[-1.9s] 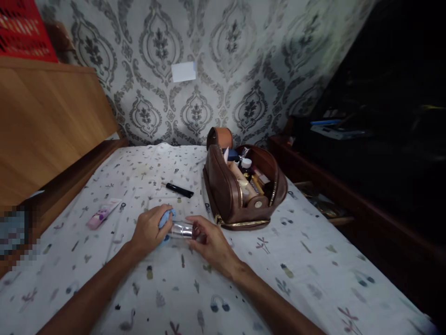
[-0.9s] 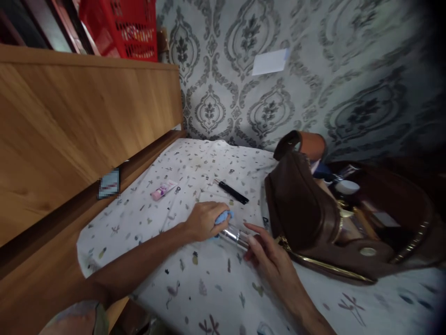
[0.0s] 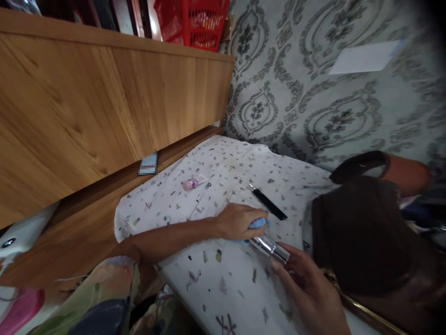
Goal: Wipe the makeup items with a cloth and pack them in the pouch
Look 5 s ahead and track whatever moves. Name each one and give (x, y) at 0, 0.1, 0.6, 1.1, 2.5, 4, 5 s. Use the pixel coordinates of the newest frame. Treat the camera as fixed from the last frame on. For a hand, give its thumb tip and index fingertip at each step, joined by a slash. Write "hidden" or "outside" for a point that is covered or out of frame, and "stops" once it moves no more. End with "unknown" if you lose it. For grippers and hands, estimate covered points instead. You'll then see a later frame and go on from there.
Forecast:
blue cleaning cloth: (258, 223) (256, 225) (249, 220) (259, 234) (242, 232) outside outside
rose-gold tube with silver cap: (263, 243) (263, 244) (266, 240) (287, 250) (259, 241) outside (430, 233)
left hand: (266, 227)/(263, 225) (266, 227)/(264, 225) (263, 218)/(257, 221) (279, 227)/(263, 233) (265, 201)/(253, 211) outside outside

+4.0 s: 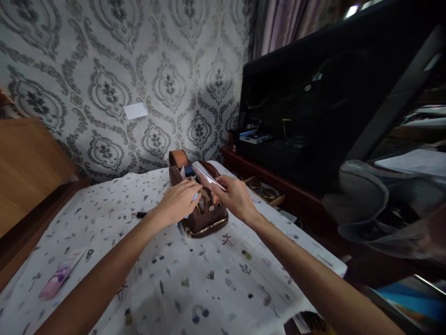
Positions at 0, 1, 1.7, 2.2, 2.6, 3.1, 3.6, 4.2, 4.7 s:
blue cleaning cloth: (194, 197) (194, 202) (186, 206) (180, 222) (181, 222) (161, 232) (143, 236) stops
rose-gold tube with silver cap: (208, 181) (194, 180) (194, 182) stops
left hand: (198, 194)/(202, 192) (196, 199)/(199, 200) (192, 192)/(196, 187) (179, 195)/(177, 183) (179, 195)/(177, 182) (161, 206)/(163, 201) (141, 219)/(144, 215) (143, 220)/(146, 219) (143, 220)/(146, 220)
right hand: (211, 183)/(212, 189) (200, 187)/(201, 187) (202, 187)/(203, 192) (217, 183)/(213, 180) (216, 185)/(215, 179) (217, 188)/(213, 185) (210, 191)/(206, 186) (213, 193)/(198, 182) (214, 192)/(199, 182)

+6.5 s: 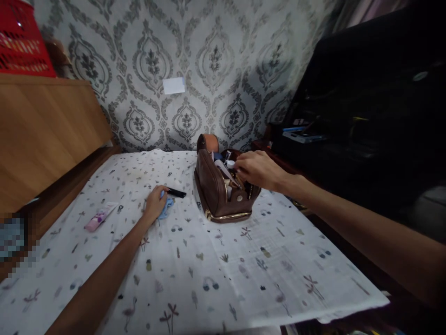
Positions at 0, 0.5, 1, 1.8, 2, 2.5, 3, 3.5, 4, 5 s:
blue cleaning cloth: (167, 206) (159, 210) (172, 232) (157, 238) (156, 238) (156, 238) (158, 240) (164, 241) (172, 234) (165, 219)
slim black makeup tube: (174, 193) (174, 196) (185, 228) (165, 211) (166, 213) (164, 214) (163, 213) (175, 211) (174, 206) (158, 218)
left hand: (165, 193)/(168, 190) (168, 196)/(174, 192) (178, 218)/(186, 210) (163, 213)/(163, 219) (160, 207)/(159, 225) (166, 216)/(166, 217) (169, 216)/(168, 220) (164, 244)/(165, 237) (171, 230)/(178, 223) (162, 222)/(171, 215)
right hand: (236, 172)/(234, 173) (188, 223)/(182, 222) (186, 212)/(182, 210) (187, 214)/(188, 210) (185, 216)/(185, 210) (187, 214)/(187, 212) (180, 216)/(181, 216) (179, 223)/(182, 217) (174, 234)/(181, 220) (171, 239)/(174, 228)

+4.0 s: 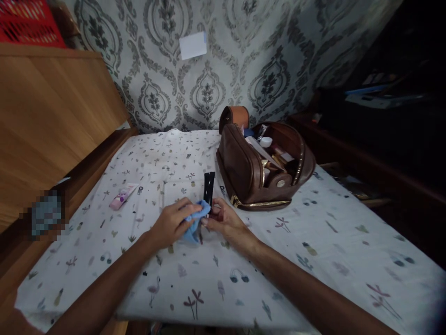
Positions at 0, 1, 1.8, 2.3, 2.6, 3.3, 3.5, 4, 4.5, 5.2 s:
blue cleaning cloth: (196, 220) (187, 203) (176, 201) (196, 206) (177, 198) (194, 204) (195, 205) (171, 195) (170, 198) (179, 204)
slim black makeup tube: (208, 192) (193, 207) (189, 207) (192, 199) (194, 204) (192, 196) (189, 194) (188, 200) (188, 204) (194, 205)
left hand: (195, 216)/(203, 208) (184, 206)/(193, 199) (174, 194)/(180, 185) (193, 213)/(204, 202) (179, 194)/(183, 188) (192, 213)/(199, 202) (193, 214)/(201, 204) (172, 185)/(173, 186) (173, 185)/(172, 186) (189, 199)/(184, 196)
right hand: (199, 221)/(206, 205) (195, 226)/(197, 213) (198, 221)/(195, 215) (207, 212)/(203, 208) (206, 210)/(203, 208) (201, 214)/(200, 208) (202, 212)/(201, 211) (201, 214)/(198, 217) (198, 220)/(192, 217) (199, 229)/(198, 225)

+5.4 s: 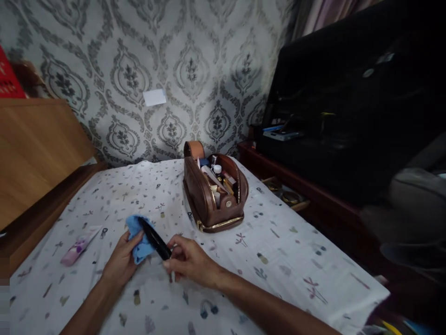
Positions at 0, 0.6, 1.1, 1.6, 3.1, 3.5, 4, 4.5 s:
blue cleaning cloth: (139, 240) (142, 242) (178, 206) (190, 202) (159, 234) (97, 229) (123, 239) (136, 237)
slim black makeup tube: (155, 240) (163, 242) (199, 211) (225, 175) (217, 179) stops
pink cosmetic tube: (80, 246) (80, 246) (80, 246) (80, 246) (80, 246) (102, 248) (127, 250) (146, 236)
left hand: (150, 231)/(144, 230) (150, 223)/(146, 219) (186, 187)/(182, 192) (196, 188)/(198, 180) (160, 222)/(164, 220) (93, 229)/(97, 222) (119, 229)/(120, 232) (136, 225)/(137, 229)
right hand: (157, 270)/(167, 255) (168, 267)/(170, 249) (207, 236)/(205, 222) (231, 193)/(228, 184) (222, 194)/(222, 196) (192, 227)/(191, 226) (153, 250)/(150, 248) (143, 242)/(142, 229)

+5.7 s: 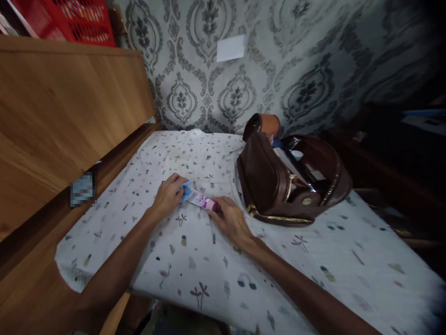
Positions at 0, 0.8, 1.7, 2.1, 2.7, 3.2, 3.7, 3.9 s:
blue cleaning cloth: (186, 191) (198, 203) (208, 203) (201, 202) (211, 196) (194, 194) (196, 193) (198, 192)
pink cosmetic tube: (203, 201) (215, 207) (222, 209) (221, 205) (223, 205) (218, 205) (222, 206) (225, 202)
left hand: (181, 186)/(189, 182) (193, 199)/(201, 198) (201, 204)/(212, 200) (196, 205)/(204, 202) (206, 202)/(216, 195) (193, 196)/(197, 193) (194, 193)/(198, 192) (195, 192)/(201, 189)
right hand: (210, 209)/(208, 203) (218, 216)/(218, 210) (221, 214)/(220, 209) (222, 212)/(221, 206) (222, 210)/(221, 202) (220, 213)/(220, 205) (223, 211)/(224, 206) (226, 208)/(227, 204)

